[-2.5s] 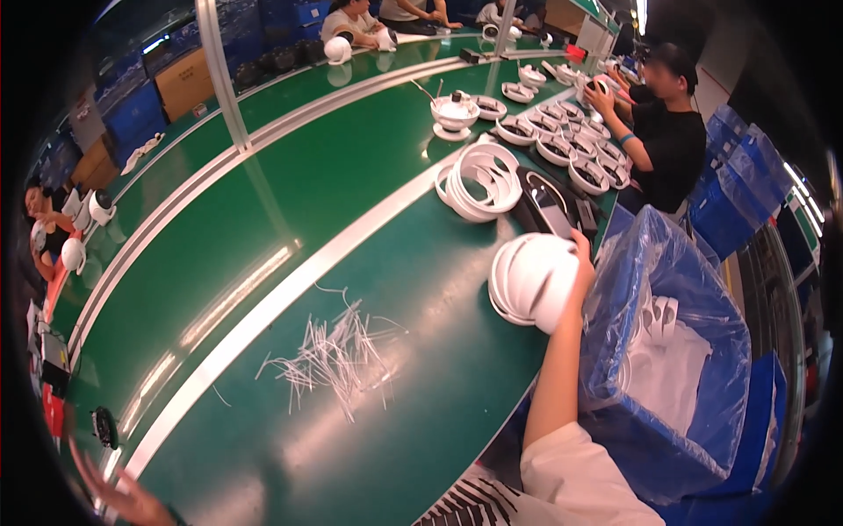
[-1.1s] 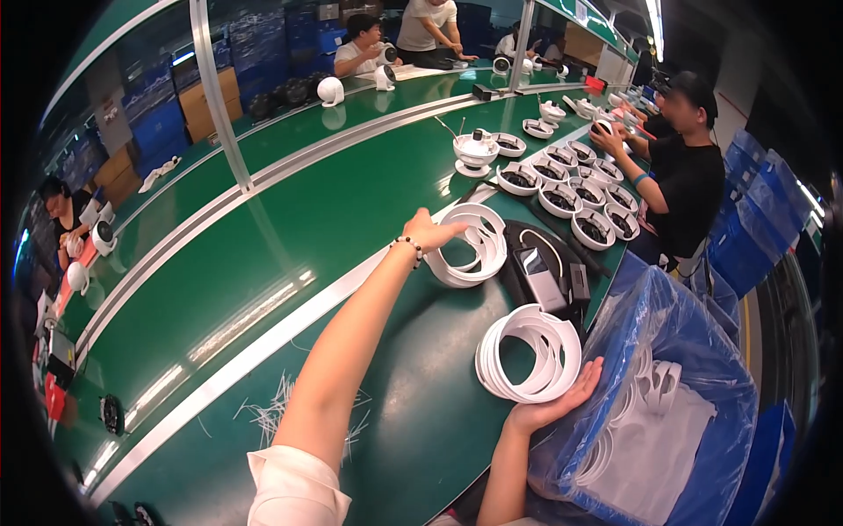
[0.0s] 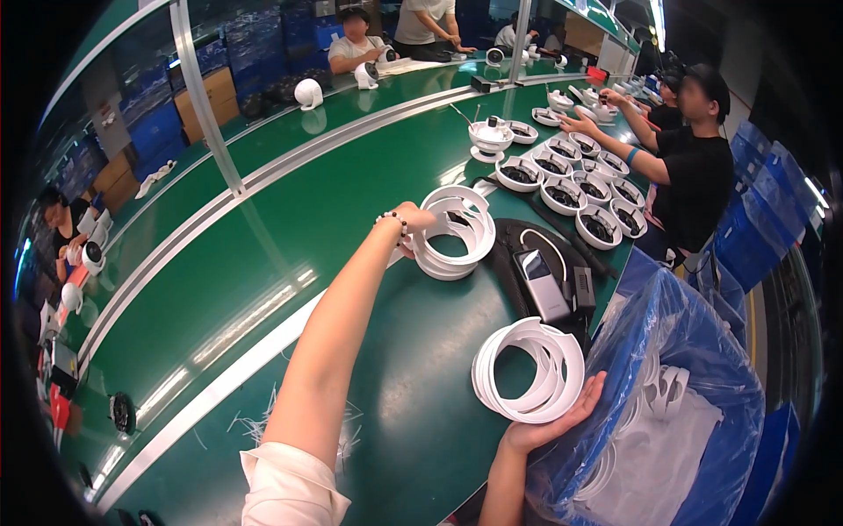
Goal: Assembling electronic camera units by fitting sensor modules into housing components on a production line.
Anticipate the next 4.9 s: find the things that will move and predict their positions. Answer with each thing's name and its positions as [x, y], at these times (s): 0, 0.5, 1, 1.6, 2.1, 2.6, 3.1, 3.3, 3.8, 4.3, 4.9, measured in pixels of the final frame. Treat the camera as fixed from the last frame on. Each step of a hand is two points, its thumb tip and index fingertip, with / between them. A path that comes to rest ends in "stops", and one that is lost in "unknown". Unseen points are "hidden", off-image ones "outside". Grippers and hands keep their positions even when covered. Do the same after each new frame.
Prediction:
stack of white housing rings: hidden [532, 368] [532, 368] [532, 368] [532, 368] [532, 368] [532, 368] [532, 368] [534, 345] [494, 274] [503, 286]
stack of white housing rings: [669, 392] [669, 392] [669, 392] [669, 392] [669, 392] [669, 392] [665, 379] [664, 379] [690, 392] [752, 390] [477, 478]
black round sensor module: [121, 412] [121, 412] [121, 412] [106, 458] [111, 499] hidden hidden hidden hidden hidden hidden
left hand: [439, 224]/[425, 223] [354, 215]/[329, 195] [156, 374]/[128, 354] [152, 426]/[138, 409] [145, 492]/[130, 483] [170, 427]/[144, 402] [254, 470]/[251, 443] [258, 469]/[253, 447] [518, 380]/[526, 367] [490, 321]/[488, 312] outside/[442, 423]

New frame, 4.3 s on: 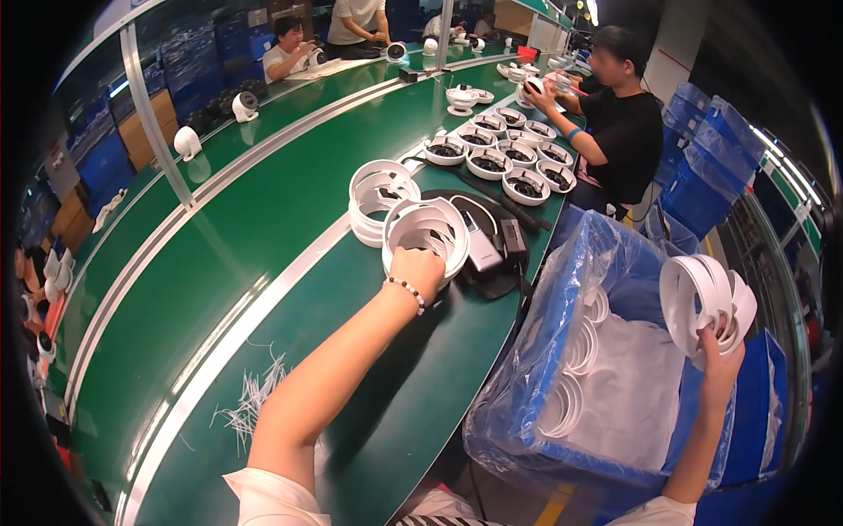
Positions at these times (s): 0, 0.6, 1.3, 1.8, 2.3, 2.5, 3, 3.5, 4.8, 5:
stack of white housing rings: [706, 305] [430, 413] [489, 336] [490, 309] stops
stack of white housing rings: [561, 405] [561, 405] [561, 405] [561, 405] [565, 397] [568, 393] [578, 395] [551, 414] [645, 432] [445, 400]
left hand: [429, 285]/[426, 276] [414, 489]/[385, 364] [453, 328]/[454, 320] [425, 364]/[415, 327] [431, 372]/[420, 334] [431, 368]/[415, 330] [441, 377]/[426, 337] [423, 377]/[409, 333] [464, 465]/[442, 358] [444, 478]/[421, 365]
right hand: [709, 328]/[716, 313] [480, 433]/[451, 390] [468, 378]/[524, 364] [593, 439]/[607, 415] [533, 448]/[524, 432] [538, 451]/[518, 436] [533, 423]/[534, 415] [556, 447]/[545, 437] [587, 392]/[628, 314] [484, 413]/[474, 380]

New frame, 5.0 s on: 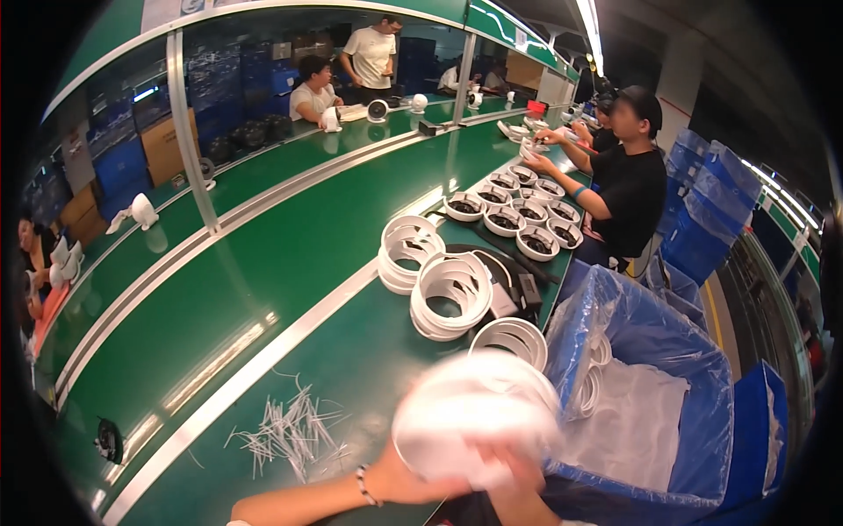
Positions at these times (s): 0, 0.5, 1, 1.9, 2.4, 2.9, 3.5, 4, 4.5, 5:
stack of white housing rings: [476, 418] [356, 311] [358, 281] [366, 277] stops
stack of white housing rings: [585, 392] [585, 392] [585, 392] [595, 391] [596, 384] [586, 389] [534, 410] [399, 354] [411, 333] [399, 338]
black round sensor module: [109, 441] [109, 441] [109, 441] [109, 441] [135, 403] [126, 429] hidden outside stops
left hand: [468, 493]/[452, 391] [339, 324]/[322, 309] [347, 286]/[332, 296] [266, 345]/[254, 320] [167, 419]/[138, 387] [133, 437]/[134, 435] unknown
right hand: [509, 427]/[499, 401] [368, 328]/[369, 320] [395, 488]/[401, 422] [552, 416]/[554, 401] [554, 413]/[554, 395] [585, 388]/[596, 369] [571, 419]/[544, 390] [439, 361]/[435, 368] [444, 347]/[446, 335] [455, 358]/[465, 341]

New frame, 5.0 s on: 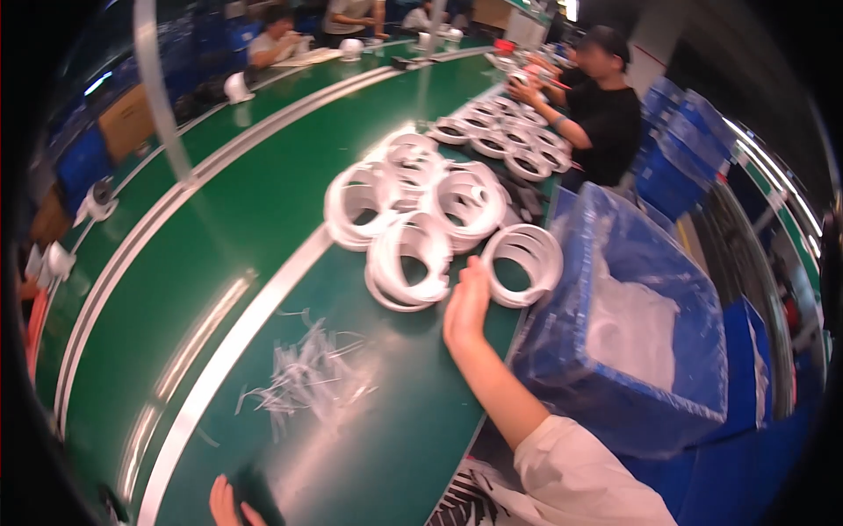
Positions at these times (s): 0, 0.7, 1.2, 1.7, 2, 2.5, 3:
left hand: [240, 509]/[229, 491] [267, 498]/[255, 480] [266, 497]/[251, 475] [287, 490]/[276, 465] [303, 484]/[298, 458] [313, 480]/[315, 458] [321, 490]/[323, 476]
right hand: [463, 275]/[467, 260] [570, 281]/[579, 250] [582, 277]/[597, 258] [584, 264]/[584, 259] [590, 296]/[585, 273] [560, 304]/[559, 292] [565, 292]/[558, 283]

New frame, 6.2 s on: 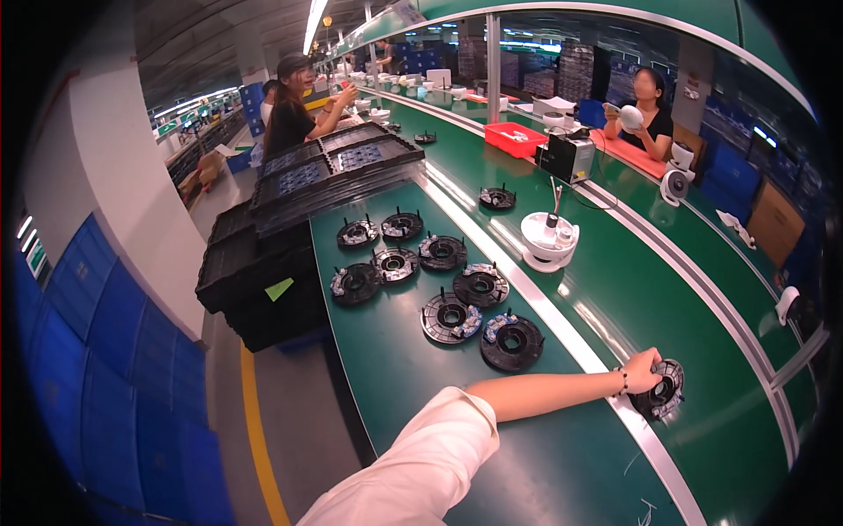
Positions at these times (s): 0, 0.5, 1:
black round sensor module: [657, 389] [654, 359] [674, 396]
left hand: [658, 378]/[656, 363] [634, 367]/[634, 343] [630, 391]/[642, 365]

